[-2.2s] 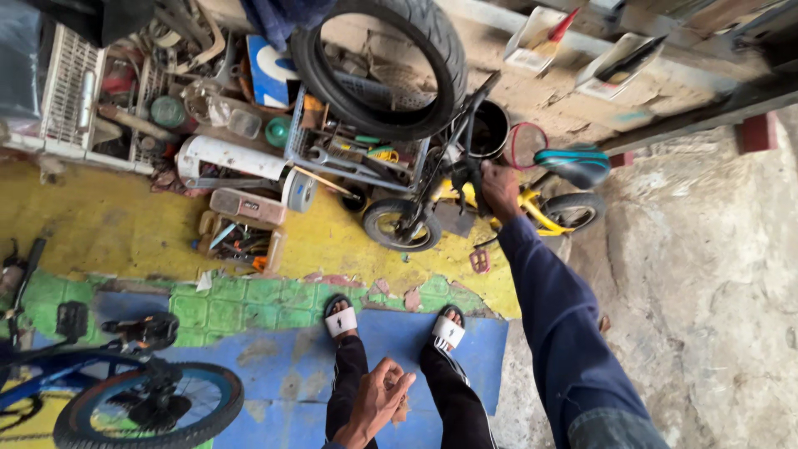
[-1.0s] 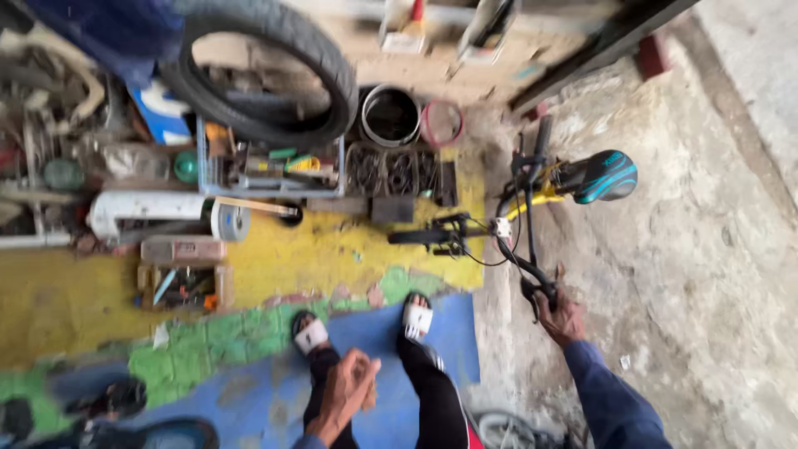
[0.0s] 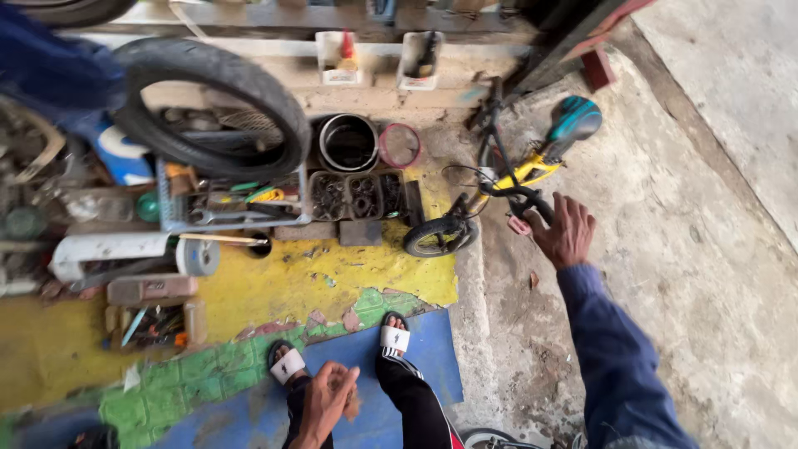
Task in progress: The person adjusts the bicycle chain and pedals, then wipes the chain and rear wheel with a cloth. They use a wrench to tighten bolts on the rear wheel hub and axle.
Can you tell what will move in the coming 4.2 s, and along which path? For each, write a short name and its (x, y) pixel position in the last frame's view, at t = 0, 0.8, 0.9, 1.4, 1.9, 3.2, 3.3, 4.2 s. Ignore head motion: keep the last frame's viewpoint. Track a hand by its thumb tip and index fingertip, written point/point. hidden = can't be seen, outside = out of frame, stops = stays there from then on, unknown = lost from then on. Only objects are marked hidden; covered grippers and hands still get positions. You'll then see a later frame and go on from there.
small brown rag: (350, 402) (274, 415) (266, 422) outside outside (245, 402) (248, 373) (260, 347)
left hand: (356, 369)/(349, 377) (244, 402)/(256, 399) (238, 414)/(242, 409) outside outside (237, 403)/(239, 401) (247, 378)/(248, 373) (238, 352)/(251, 348)
right hand: (523, 217)/(549, 195) (277, 410)/(257, 405) (266, 416)/(244, 410) (166, 416)/(146, 394) (126, 416)/(105, 418) (226, 379)/(229, 372) (231, 364)/(231, 356) (178, 304)/(180, 291)

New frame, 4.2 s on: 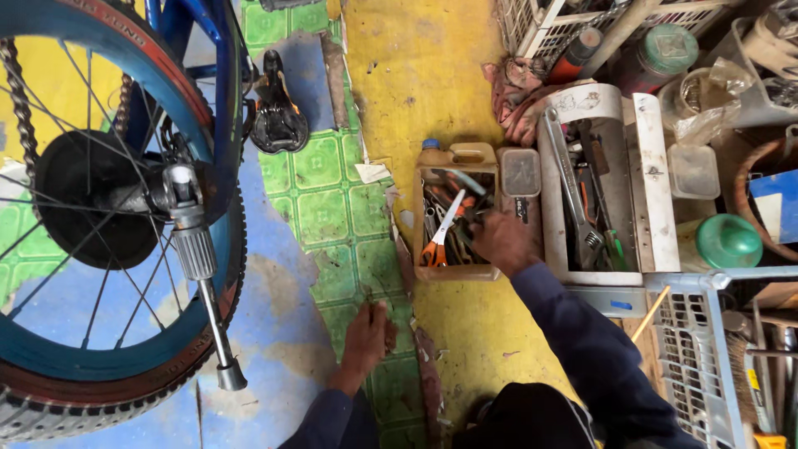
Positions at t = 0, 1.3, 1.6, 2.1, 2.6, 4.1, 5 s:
small brown rag: (389, 333) (386, 332) (385, 306) (404, 283) outside outside outside
silver offset ring wrench: hidden hidden hidden (470, 149) (348, 224) (374, 208) (400, 239)
left hand: (384, 301)/(387, 317) (386, 304)/(389, 313) (386, 284)/(388, 286) (408, 280)/(415, 269) (3, 169)/outside (92, 157)/outside (42, 174)/outside
right hand: (466, 224)/(482, 225) (407, 202)/(415, 166) (404, 183)/(402, 164) (460, 137)/(460, 122) (281, 144)/(288, 139) (391, 155)/(379, 145) (404, 241)/(378, 235)

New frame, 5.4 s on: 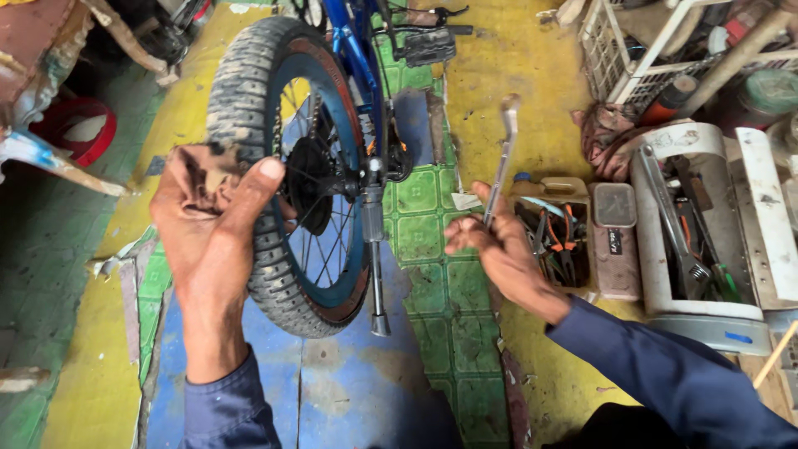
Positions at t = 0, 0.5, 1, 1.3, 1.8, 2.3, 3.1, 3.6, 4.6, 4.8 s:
small brown rag: (206, 181) (198, 180) (214, 175) (227, 172) (249, 162) (251, 159) (277, 163) (266, 174) (254, 164) (259, 165)
silver offset ring wrench: (501, 168) (413, 226) (410, 245) (415, 243) (402, 256) (402, 256) (407, 149) (410, 97) (425, 193) (416, 187)
left hand: (273, 165)/(228, 177) (264, 165)/(225, 172) (276, 162)/(235, 175) (287, 158)/(241, 171) (308, 151)/(261, 165) (315, 146)/(264, 161) (334, 155)/(278, 164) (330, 161)/(269, 174) (314, 149)/(266, 162) (315, 155)/(268, 167)
right hand: (468, 225)/(465, 194) (423, 258)/(410, 236) (411, 269)/(397, 250) (415, 268)/(404, 248) (422, 335)/(395, 277) (440, 289)/(449, 275) (442, 223)/(439, 218) (408, 31)/(422, 24) (435, 204)/(429, 190) (428, 186)/(420, 178)

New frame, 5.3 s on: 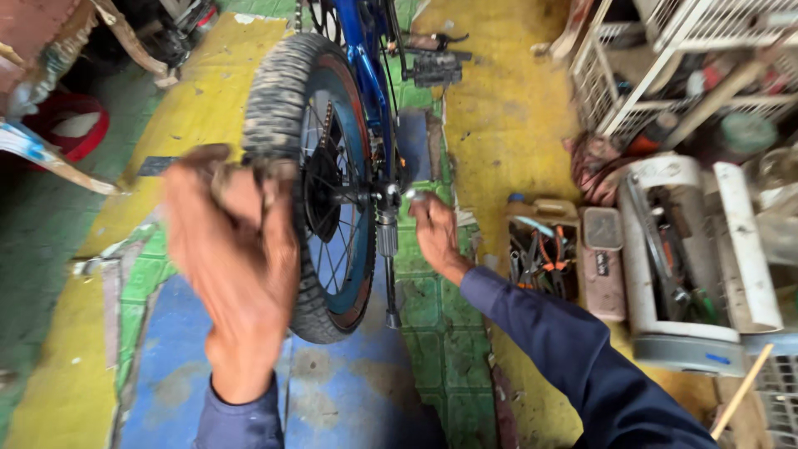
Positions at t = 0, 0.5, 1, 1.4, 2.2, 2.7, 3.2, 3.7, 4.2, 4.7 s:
small brown rag: (239, 190) (352, 259) (330, 244) (335, 237) (342, 221) (342, 211) (345, 202) (347, 210) (343, 206) (341, 204)
silver offset ring wrench: (415, 200) (400, 197) (395, 244) (385, 274) (421, 238) (399, 268) (390, 200) (407, 257) (393, 271) (393, 195)
left hand: (282, 174)/(243, 169) (359, 257)/(327, 228) (333, 246)/(321, 207) (343, 240)/(328, 206) (357, 227)/(345, 205) (355, 218)/(340, 207) (356, 209)/(345, 200) (354, 214)/(342, 204) (353, 211)/(342, 198) (350, 207)/(341, 197)
right hand: (414, 198)/(414, 208) (389, 210)/(379, 211) (366, 234)/(357, 232) (364, 228)/(346, 239) (392, 226)/(379, 206) (372, 228)/(355, 226) (381, 212)/(379, 199) (376, 232)/(372, 222) (372, 227)/(359, 230) (378, 204)/(372, 187)

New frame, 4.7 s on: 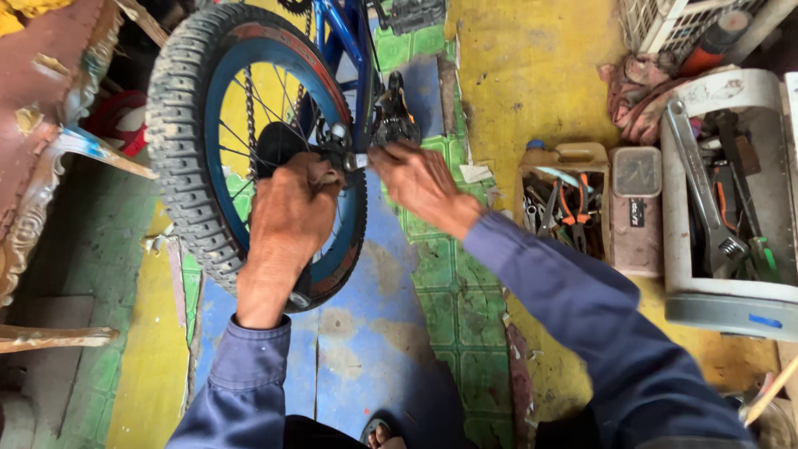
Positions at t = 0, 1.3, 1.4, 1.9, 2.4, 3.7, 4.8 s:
small brown rag: (324, 175) (334, 192) (336, 192) (378, 241) (276, 323) (442, 302) (448, 308)
silver offset ring wrench: (372, 160) (391, 203) (392, 209) (434, 190) (362, 345) (330, 232) (335, 181)
left hand: (331, 177)/(325, 167) (342, 193)/(325, 166) (343, 197)/(325, 168) (383, 237)/(373, 218) (280, 299)/(315, 298) (335, 228)/(339, 224) (345, 174)/(346, 156)
right hand: (374, 168)/(366, 151) (360, 164)/(355, 164) (365, 164)/(358, 164) (416, 138)/(399, 155) (371, 364)/(369, 355) (451, 293)/(454, 281) (339, 224)/(347, 147)

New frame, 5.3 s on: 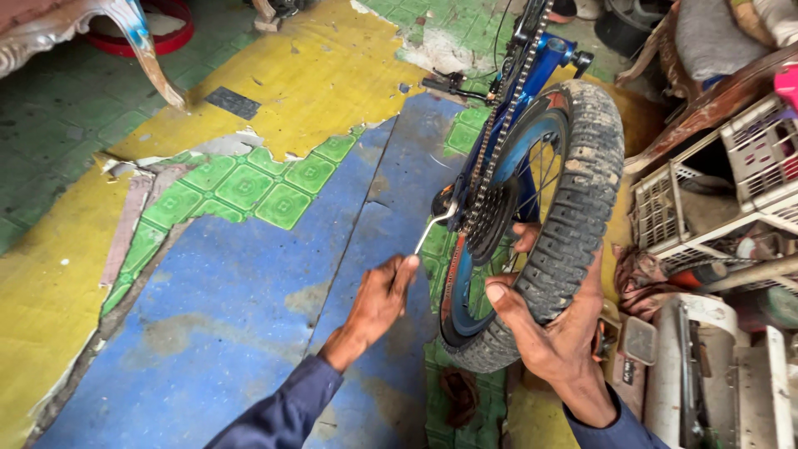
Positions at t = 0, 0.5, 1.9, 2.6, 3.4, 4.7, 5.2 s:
silver offset ring wrench: (420, 244) (417, 251) (414, 248) (401, 245) (340, 260) hidden (396, 254)
left hand: (415, 256)/(410, 282) (409, 266)/(394, 302) (407, 260)/(389, 304) (391, 262)/(376, 302) (334, 267)/(330, 303) (277, 284)/(274, 302) (387, 273)/(373, 315)
right hand: (498, 284)/(546, 228) (491, 290)/(538, 239) (468, 308)/(510, 271) (425, 337)/(455, 300) (638, 337)/(628, 325) (494, 332)/(502, 316) (553, 307)/(560, 306)

